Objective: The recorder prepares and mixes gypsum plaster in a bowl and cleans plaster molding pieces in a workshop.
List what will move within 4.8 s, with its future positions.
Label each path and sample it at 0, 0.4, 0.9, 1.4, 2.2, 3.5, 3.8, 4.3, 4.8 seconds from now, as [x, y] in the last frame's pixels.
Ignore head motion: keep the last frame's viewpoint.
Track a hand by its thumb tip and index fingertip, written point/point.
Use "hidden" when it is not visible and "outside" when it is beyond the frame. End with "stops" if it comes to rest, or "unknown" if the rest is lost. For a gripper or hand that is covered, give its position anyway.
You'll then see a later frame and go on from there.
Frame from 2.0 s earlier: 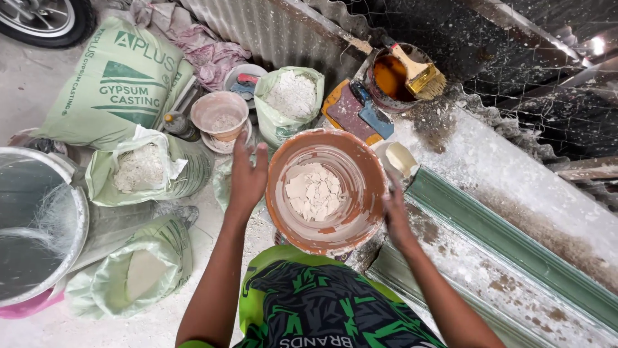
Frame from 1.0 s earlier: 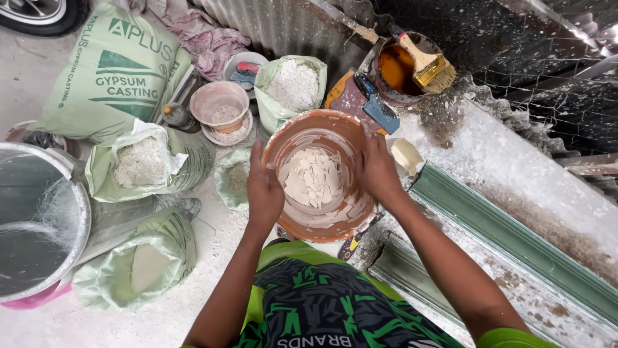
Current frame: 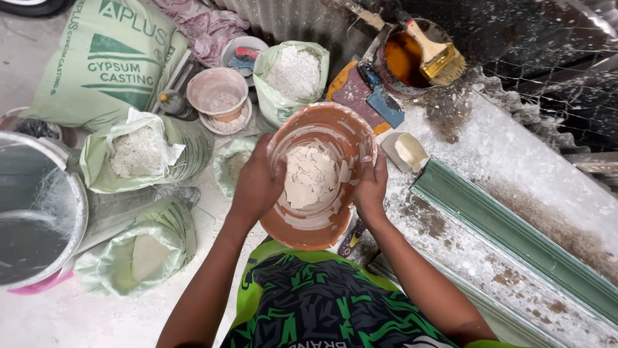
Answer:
orange plastic mixing bowl: [317, 176] [320, 174] [314, 168] [315, 167] [311, 168] stops
purple-handled metal scraper: [355, 234] [355, 234] [355, 234] [363, 222] [347, 191] [300, 151] [331, 169] [314, 154] [308, 152]
left hand: [280, 158]/[267, 134] [283, 160]/[274, 130] [260, 155]/[248, 139] [265, 158]/[245, 137] [276, 182]/[246, 154] [306, 147]/[300, 128] [328, 173]/[341, 139] [318, 165]/[323, 142] [312, 156]/[307, 132]
right hand: [367, 156]/[369, 141] [366, 154]/[373, 140] [393, 165]/[380, 160] [348, 229]/[355, 222] [339, 227]/[353, 205] [357, 127]/[353, 119] stops

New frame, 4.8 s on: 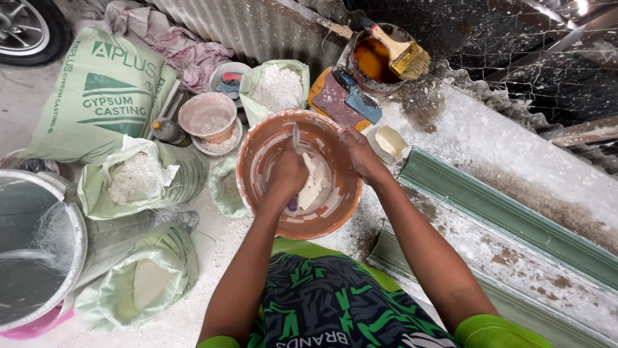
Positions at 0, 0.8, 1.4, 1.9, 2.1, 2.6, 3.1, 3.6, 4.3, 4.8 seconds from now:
orange plastic mixing bowl: [300, 174] [297, 182] [294, 182] [294, 179] [292, 179] [292, 179] [290, 182] stops
purple-handled metal scraper: [295, 155] [286, 157] [320, 171] [309, 170] [310, 177] [296, 162] [292, 162] [315, 172] [316, 168] [314, 162]
left hand: [303, 163]/[295, 141] [297, 168]/[293, 134] [314, 173]/[312, 146] [313, 166]/[308, 139] [319, 179]/[321, 156] [308, 169]/[310, 151] [298, 163]/[294, 135] [314, 175]/[319, 138] [326, 182]/[337, 156] [316, 156]/[319, 129]
right hand: [343, 131]/[338, 127] [351, 153]/[345, 142] [351, 159]/[349, 146] [333, 128]/[326, 123] [337, 131]/[333, 127] [337, 128]/[327, 127] [350, 123]/[328, 129] [359, 122]/[337, 126] [359, 132]/[334, 136] [359, 140]/[336, 145]

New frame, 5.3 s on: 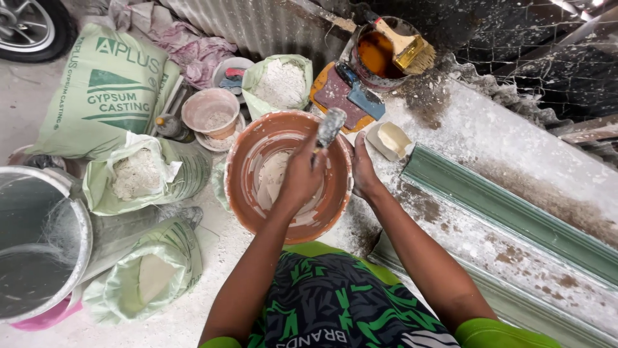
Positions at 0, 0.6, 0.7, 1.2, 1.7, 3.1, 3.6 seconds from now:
orange plastic mixing bowl: [288, 176] [286, 174] [285, 172] [287, 171] [286, 175] [277, 172] [260, 174]
purple-handled metal scraper: [321, 145] [327, 164] [329, 166] [333, 181] [336, 188] [327, 164] [292, 168]
left hand: [326, 152]/[326, 129] [332, 170]/[334, 166] [327, 171]/[333, 163] [334, 183]/[336, 175] [337, 195]/[341, 178] [329, 170]/[325, 152] [297, 177]/[290, 159]
right hand: [361, 134]/[329, 135] [374, 131]/[332, 130] [374, 128]/[328, 126] [380, 153]/[346, 139] [342, 189]/[345, 164] [337, 160]/[338, 142] [328, 148]/[313, 142]

